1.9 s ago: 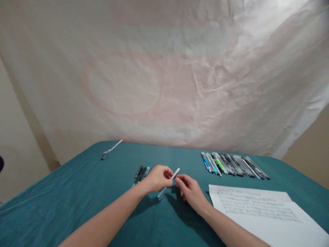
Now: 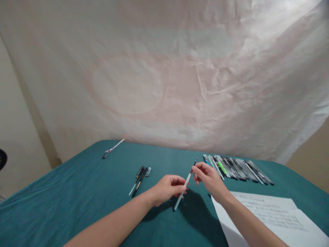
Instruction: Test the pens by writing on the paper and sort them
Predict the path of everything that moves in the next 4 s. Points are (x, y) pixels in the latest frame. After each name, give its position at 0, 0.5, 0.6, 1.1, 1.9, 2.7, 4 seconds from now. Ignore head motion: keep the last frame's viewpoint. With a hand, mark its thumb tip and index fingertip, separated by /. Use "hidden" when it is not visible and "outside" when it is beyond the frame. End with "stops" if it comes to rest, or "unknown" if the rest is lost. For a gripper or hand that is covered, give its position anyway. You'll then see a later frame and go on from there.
light blue pen: (182, 191) (183, 194) (183, 204) (184, 207) (181, 192) (182, 196) (182, 195)
left hand: (188, 190)/(189, 186) (182, 190)/(184, 185) (183, 199)/(185, 194) (183, 204)/(187, 200) (185, 189)/(185, 184) (188, 194)/(188, 189) (187, 191)/(188, 187)
right hand: (195, 167)/(193, 171) (165, 176)/(162, 174) (153, 177)/(149, 174) (157, 179)/(155, 179) (190, 176)/(187, 177) (191, 174)/(188, 174) (190, 174)/(187, 177)

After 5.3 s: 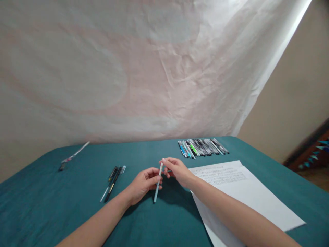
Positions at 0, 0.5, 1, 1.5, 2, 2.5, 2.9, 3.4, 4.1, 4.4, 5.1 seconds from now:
light blue pen: (158, 183) (157, 183) (166, 172) (216, 180) (221, 186) (221, 186) (222, 186) (222, 186) (221, 186) (193, 194) (160, 199)
clear pen cap: (123, 169) (123, 169) (123, 169) (123, 169) (123, 169) (123, 169) (123, 169) (123, 169) (123, 169) (127, 169) (136, 168)
left hand: (163, 177)/(164, 175) (160, 177)/(163, 174) (159, 171)/(162, 177) (168, 182)/(169, 189) (168, 182)/(170, 189) (169, 182)/(170, 190) (169, 183)/(170, 189) (169, 183)/(170, 190) (168, 184)/(169, 188) (140, 169)/(140, 169) (135, 168)/(136, 166)
right hand: (164, 161)/(160, 165) (163, 161)/(160, 163) (167, 163)/(163, 158) (203, 180)/(202, 183) (208, 186)/(210, 192) (208, 186)/(210, 192) (208, 186)/(210, 192) (208, 186)/(211, 192) (206, 186)/(208, 190) (181, 195)/(177, 194) (155, 200)/(151, 201)

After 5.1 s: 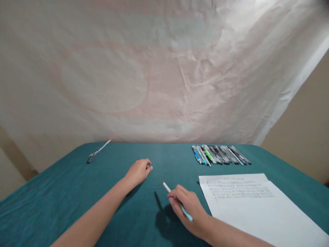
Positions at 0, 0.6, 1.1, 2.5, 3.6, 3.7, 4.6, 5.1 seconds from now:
light blue pen: (177, 201) (174, 192) (176, 192) (170, 170) (191, 154) (192, 154) stops
black pen: (133, 178) (133, 178) (133, 178) (133, 178) (127, 182) (127, 182) (138, 183) (165, 180)
clear pen cap: (151, 167) (161, 166) (164, 168) (157, 161) hidden hidden hidden hidden
left hand: (152, 168)/(153, 165) (162, 164)/(162, 165) (164, 166)/(165, 167) (156, 157)/(156, 158) (131, 169)/(128, 170) (133, 169)/(127, 171) (145, 175)/(142, 178) (170, 173)/(169, 174)
right hand: (173, 202)/(168, 201) (175, 199)/(167, 187) (177, 197)/(168, 186) (180, 176)/(179, 178) (194, 159)/(196, 156) (187, 162)/(189, 160) (171, 181)/(170, 180) (174, 178)/(172, 177)

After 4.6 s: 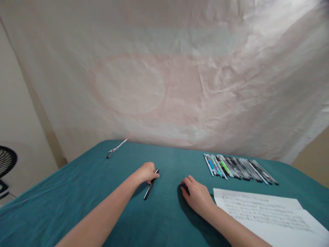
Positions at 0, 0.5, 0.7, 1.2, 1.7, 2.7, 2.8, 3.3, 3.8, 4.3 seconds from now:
black pen: (152, 184) (179, 186) (183, 187) (187, 190) (197, 183) (190, 180) (190, 180) (189, 181) (193, 177) (194, 177)
pen ink refill: hidden hidden hidden hidden hidden (170, 155) (171, 156) (171, 156) (186, 164) hidden
left hand: (158, 177)/(156, 179) (183, 178)/(182, 180) (187, 175)/(185, 177) (178, 172)/(176, 171) (181, 173)/(178, 170) (167, 150)/(169, 152) (166, 150)/(168, 152) (169, 151)/(171, 153) (186, 168)/(187, 168) (182, 186)/(184, 188)
right hand: (184, 187)/(183, 186) (187, 185)/(186, 184) (185, 186)/(182, 184) (186, 189)/(187, 189) (200, 187)/(198, 181) (190, 182)/(187, 180) (190, 183)/(187, 181) (189, 184)/(186, 181) (191, 180)/(188, 177) (192, 179)/(188, 177)

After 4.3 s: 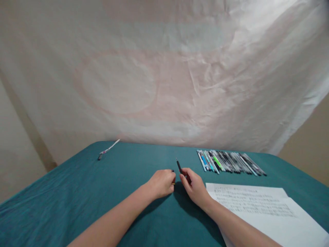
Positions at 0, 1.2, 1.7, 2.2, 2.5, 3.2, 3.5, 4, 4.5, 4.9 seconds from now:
left hand: (173, 184)/(175, 185) (171, 160)/(171, 159) (174, 163)/(174, 163) stops

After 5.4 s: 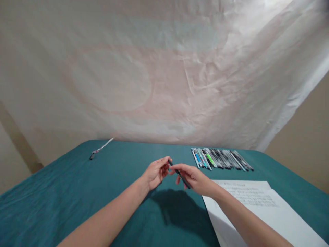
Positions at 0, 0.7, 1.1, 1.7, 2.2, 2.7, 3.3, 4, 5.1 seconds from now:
black pen: (179, 174) (239, 197) (246, 203) (245, 204) (244, 205) (245, 205) (245, 205) (245, 204) (249, 199)
gold pen tip: (186, 174) (216, 196) (222, 201) (221, 203) (222, 204) (221, 204) (221, 204) (222, 203) (224, 192)
left hand: (168, 158)/(170, 160) outside/(226, 222) outside/(226, 222) outside/(224, 221) unknown
right hand: (180, 174)/(170, 169) (224, 192)/(222, 194) (228, 198)/(230, 206) (226, 201)/(229, 207) (227, 201)/(230, 209) (227, 202)/(230, 209) (227, 201)/(230, 208) (227, 201)/(230, 208) (230, 192)/(231, 198)

